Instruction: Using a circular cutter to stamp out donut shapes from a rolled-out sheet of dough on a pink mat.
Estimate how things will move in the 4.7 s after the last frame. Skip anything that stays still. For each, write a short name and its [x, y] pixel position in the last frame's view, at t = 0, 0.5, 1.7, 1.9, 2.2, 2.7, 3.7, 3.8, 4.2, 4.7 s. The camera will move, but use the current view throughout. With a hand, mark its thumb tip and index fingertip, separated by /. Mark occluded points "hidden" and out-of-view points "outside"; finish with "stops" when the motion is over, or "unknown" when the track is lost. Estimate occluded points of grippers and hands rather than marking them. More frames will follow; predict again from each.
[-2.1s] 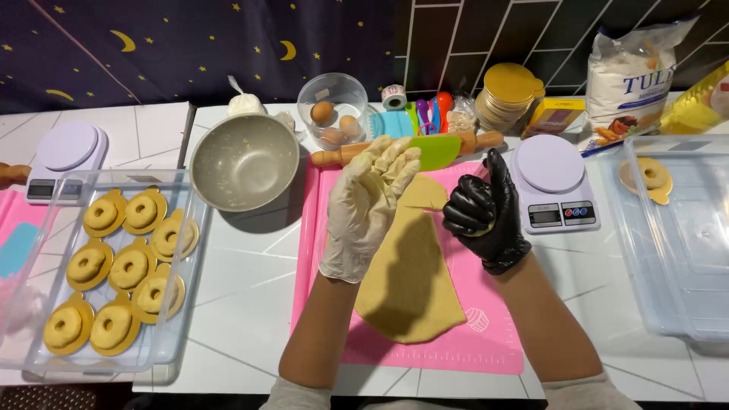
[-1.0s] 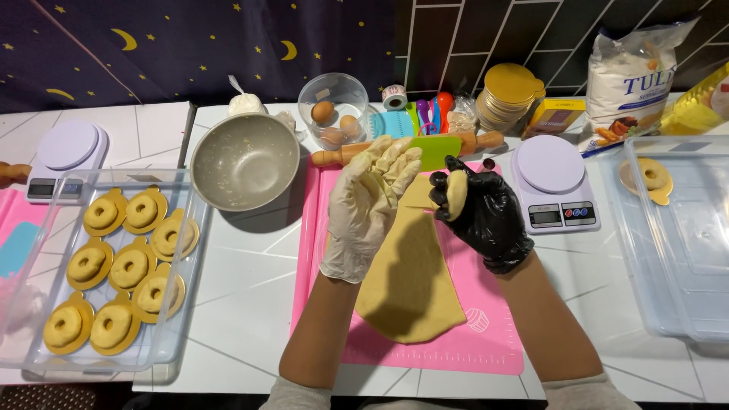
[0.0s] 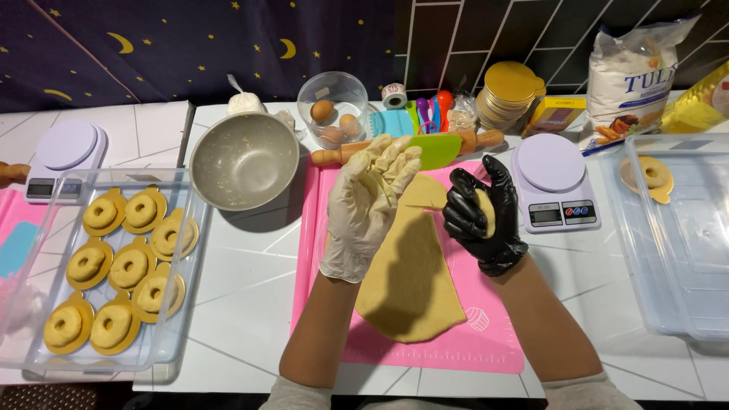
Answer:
small lump of pale yellow dough: [485, 212] [486, 201] [469, 199] [452, 200] [468, 205] [471, 210] [474, 192] [479, 191] [478, 195] [476, 200]
right hand: [491, 158]/[473, 195] [494, 163]/[467, 192] [465, 172]/[450, 187] [461, 180]/[441, 171] [463, 173]/[448, 188] [474, 168]/[462, 206] [463, 184]/[453, 153] [468, 185]/[456, 148] [491, 161]/[484, 187] [482, 167]/[468, 182]

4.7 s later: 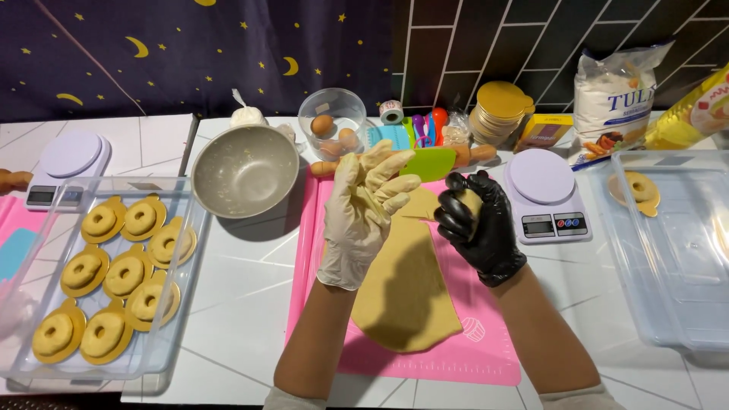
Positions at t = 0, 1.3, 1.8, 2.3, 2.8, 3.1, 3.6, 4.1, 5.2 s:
small lump of pale yellow dough: [469, 206] [457, 214] [440, 191] [405, 230] [404, 256] [400, 260] [395, 255] [395, 251] [413, 231]
left hand: [350, 156]/[386, 141] [340, 159]/[378, 142] [344, 164]/[380, 147] [377, 193]/[419, 181] [380, 210]/[430, 203] [381, 213]/[431, 205] [363, 205]/[414, 201] [369, 200]/[419, 197] [421, 221]/[423, 218]
right hand: [474, 175]/[461, 189] [457, 181]/[440, 182] [415, 205]/[434, 155] [399, 250]/[410, 217] [404, 291]/[407, 254] [401, 306]/[393, 268] [393, 294]/[387, 255] [406, 281]/[391, 255] [424, 224]/[428, 211]

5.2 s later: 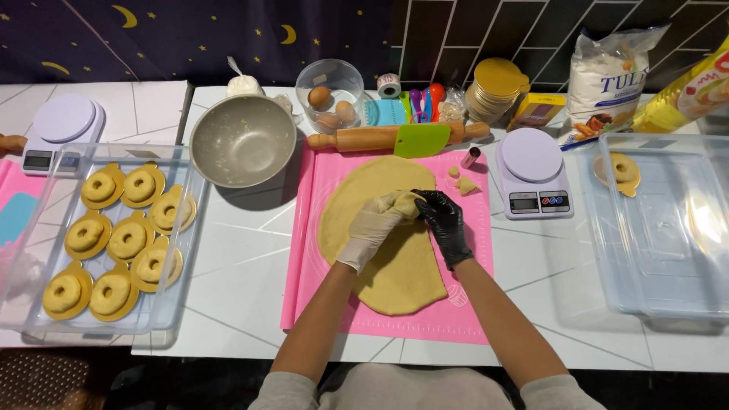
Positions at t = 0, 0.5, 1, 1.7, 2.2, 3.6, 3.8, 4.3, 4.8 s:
small lump of pale yellow dough: [406, 205] [406, 210] [407, 209] [408, 213] [410, 211] [404, 207] [408, 208] [382, 226] [385, 236]
left hand: [414, 196]/[416, 192] [416, 208]/[416, 202] [421, 213]/[418, 208] [423, 211]/[418, 212] [430, 211]/[425, 210] [409, 191]/[412, 200] [414, 203]/[406, 205] [363, 183]/[408, 181] [386, 189]/[396, 206]
right hand: [417, 199]/[421, 187] [413, 200]/[415, 190] [417, 207]/[421, 198] [421, 204]/[420, 207] [422, 195]/[422, 198] [410, 206]/[415, 195] [419, 201]/[420, 193] [394, 231]/[394, 208] [382, 277]/[379, 233]

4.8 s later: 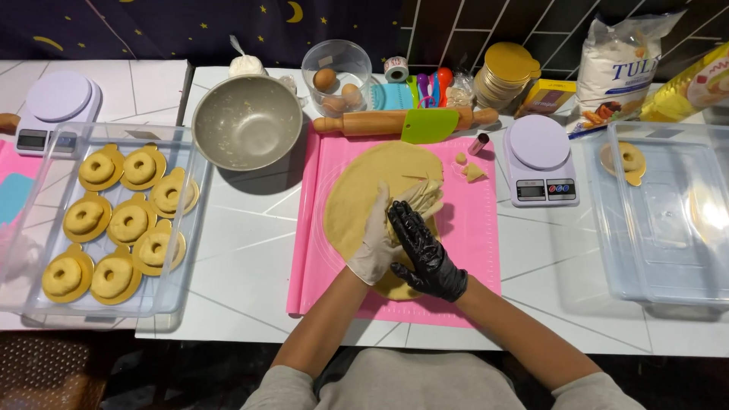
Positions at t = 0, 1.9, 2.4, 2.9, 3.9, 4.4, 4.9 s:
small lump of pale yellow dough: [395, 220] [392, 218] [385, 214] [387, 215] [408, 206] [405, 191] [412, 196]
left hand: [400, 171]/[406, 190] [374, 181]/[407, 177] [356, 186]/[404, 177] [360, 180]/[411, 173] [391, 179]/[392, 158] [402, 180]/[399, 180] [416, 184]/[410, 180]
right hand: [391, 261]/[389, 217] [387, 248]/[384, 213] [386, 259]/[389, 218] [393, 234]/[391, 208] [407, 208]/[414, 188] [425, 175]/[422, 168] [423, 183]/[423, 182]

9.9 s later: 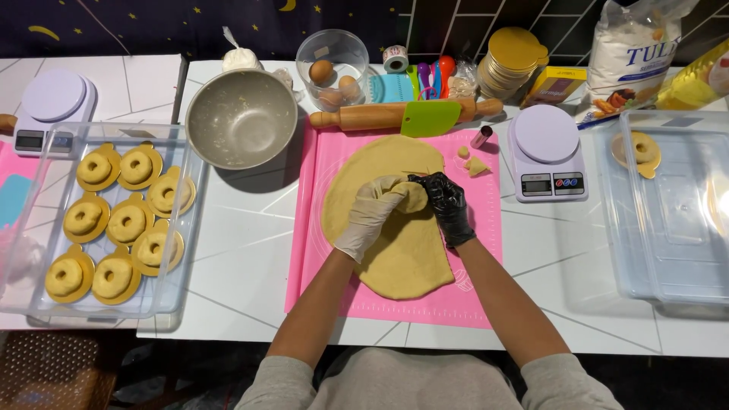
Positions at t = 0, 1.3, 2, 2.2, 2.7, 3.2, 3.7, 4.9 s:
small lump of pale yellow dough: [411, 197] [411, 195] [413, 198] [411, 194] [411, 194] [407, 191] [380, 218] [416, 223]
left hand: [405, 183]/[404, 179] [412, 184]/[411, 184] [410, 186]/[409, 187] [413, 182]/[410, 178] [410, 183]/[407, 183] [398, 181]/[398, 186] [365, 168]/[411, 169] [387, 180]/[398, 156]
right hand: [423, 177]/[422, 184] [413, 180]/[416, 168] [415, 178]/[418, 173] [411, 181]/[415, 173] [417, 178]/[419, 170] [410, 183]/[417, 168] [387, 206]/[393, 189] [415, 194]/[431, 162]

